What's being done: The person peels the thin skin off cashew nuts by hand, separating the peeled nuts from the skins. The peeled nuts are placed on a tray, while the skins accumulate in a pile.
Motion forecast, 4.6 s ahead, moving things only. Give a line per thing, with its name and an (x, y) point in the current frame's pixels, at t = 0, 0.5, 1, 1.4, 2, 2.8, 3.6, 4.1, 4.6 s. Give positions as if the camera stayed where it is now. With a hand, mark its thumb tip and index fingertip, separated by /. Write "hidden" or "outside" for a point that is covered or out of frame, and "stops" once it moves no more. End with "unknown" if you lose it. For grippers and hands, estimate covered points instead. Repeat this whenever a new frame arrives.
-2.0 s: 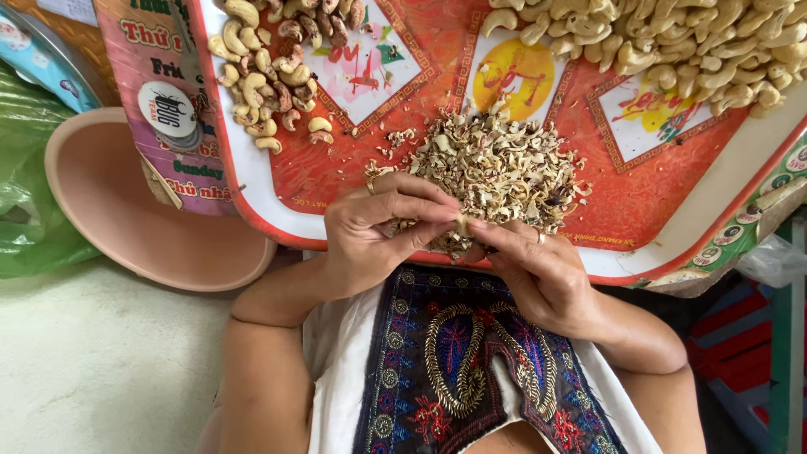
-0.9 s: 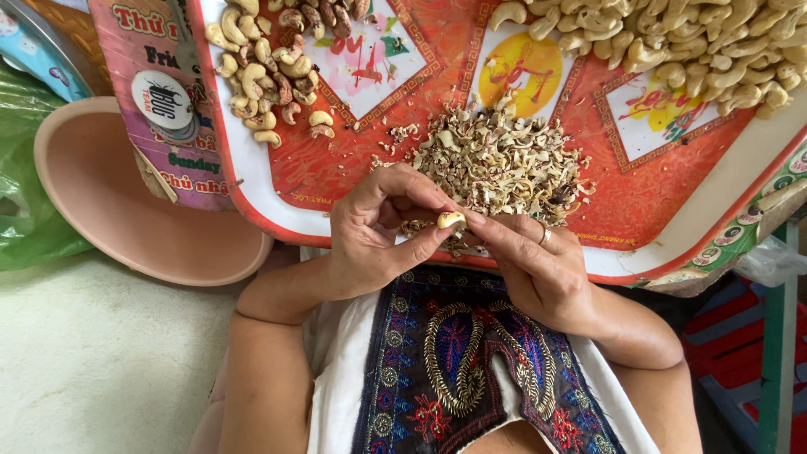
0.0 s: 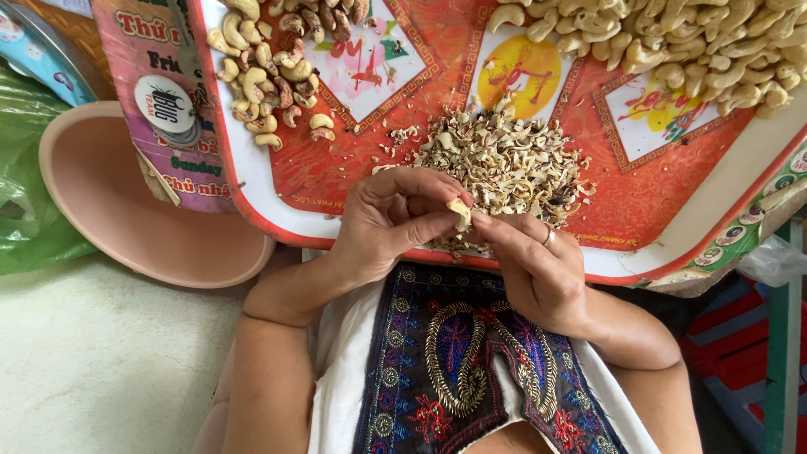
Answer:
pale cashew nut: (460, 213) (456, 213) (465, 219) (469, 222) (469, 222) (472, 214) (470, 212) (468, 208) (476, 219)
left hand: (455, 220)/(449, 194) (459, 236)/(441, 198) (462, 241)/(461, 197) (459, 244)/(460, 202) (466, 244)/(467, 205) (464, 227)/(471, 196) (464, 235)/(462, 204) (459, 226)/(458, 202) (468, 236)/(468, 215)
right hand: (492, 232)/(469, 216) (491, 236)/(473, 215) (512, 243)/(493, 215) (505, 242)/(479, 221) (513, 239)/(482, 215) (507, 232)/(484, 203) (507, 233)/(482, 202) (517, 234)/(503, 206) (526, 229)/(490, 203)

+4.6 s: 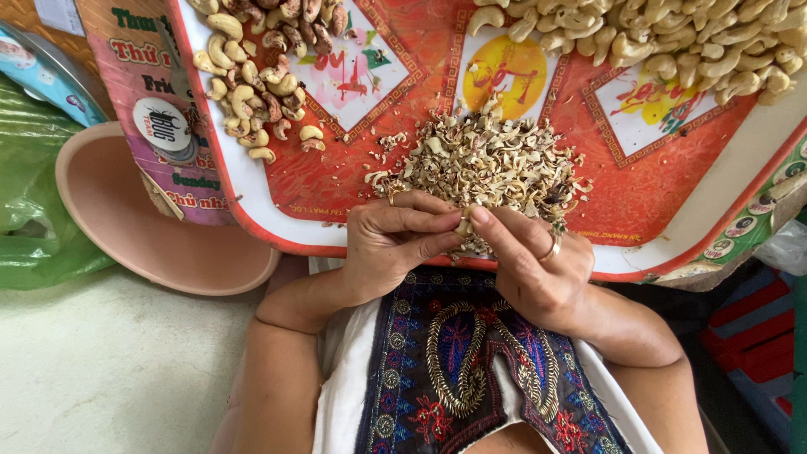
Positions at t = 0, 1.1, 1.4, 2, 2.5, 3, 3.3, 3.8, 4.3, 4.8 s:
pale cashew nut: (464, 223) (462, 223) (467, 222) (464, 226) (464, 216) (470, 224) (451, 245) (462, 275) hidden hidden
small dark-handled peeling knife: hidden hidden hidden (504, 232) (493, 234) (495, 236) (520, 237) (540, 307) (740, 80) (781, 29)
left hand: (458, 240)/(456, 219) (456, 240)/(454, 215) (458, 240)/(457, 222) (453, 243)/(458, 234) (447, 228)/(464, 229) (450, 247)/(470, 241) (442, 261)/(447, 227) (446, 281)/(444, 259) (437, 258)/(454, 240) (405, 263)/(421, 245)
right hand: (516, 231)/(474, 207) (497, 230)/(473, 208) (507, 230)/(483, 207) (506, 238)/(488, 208) (492, 241)/(477, 209) (492, 241)/(479, 214) (533, 252)/(502, 205) (494, 314)/(487, 265) (787, 33)/(773, 29) (793, 81)/outside

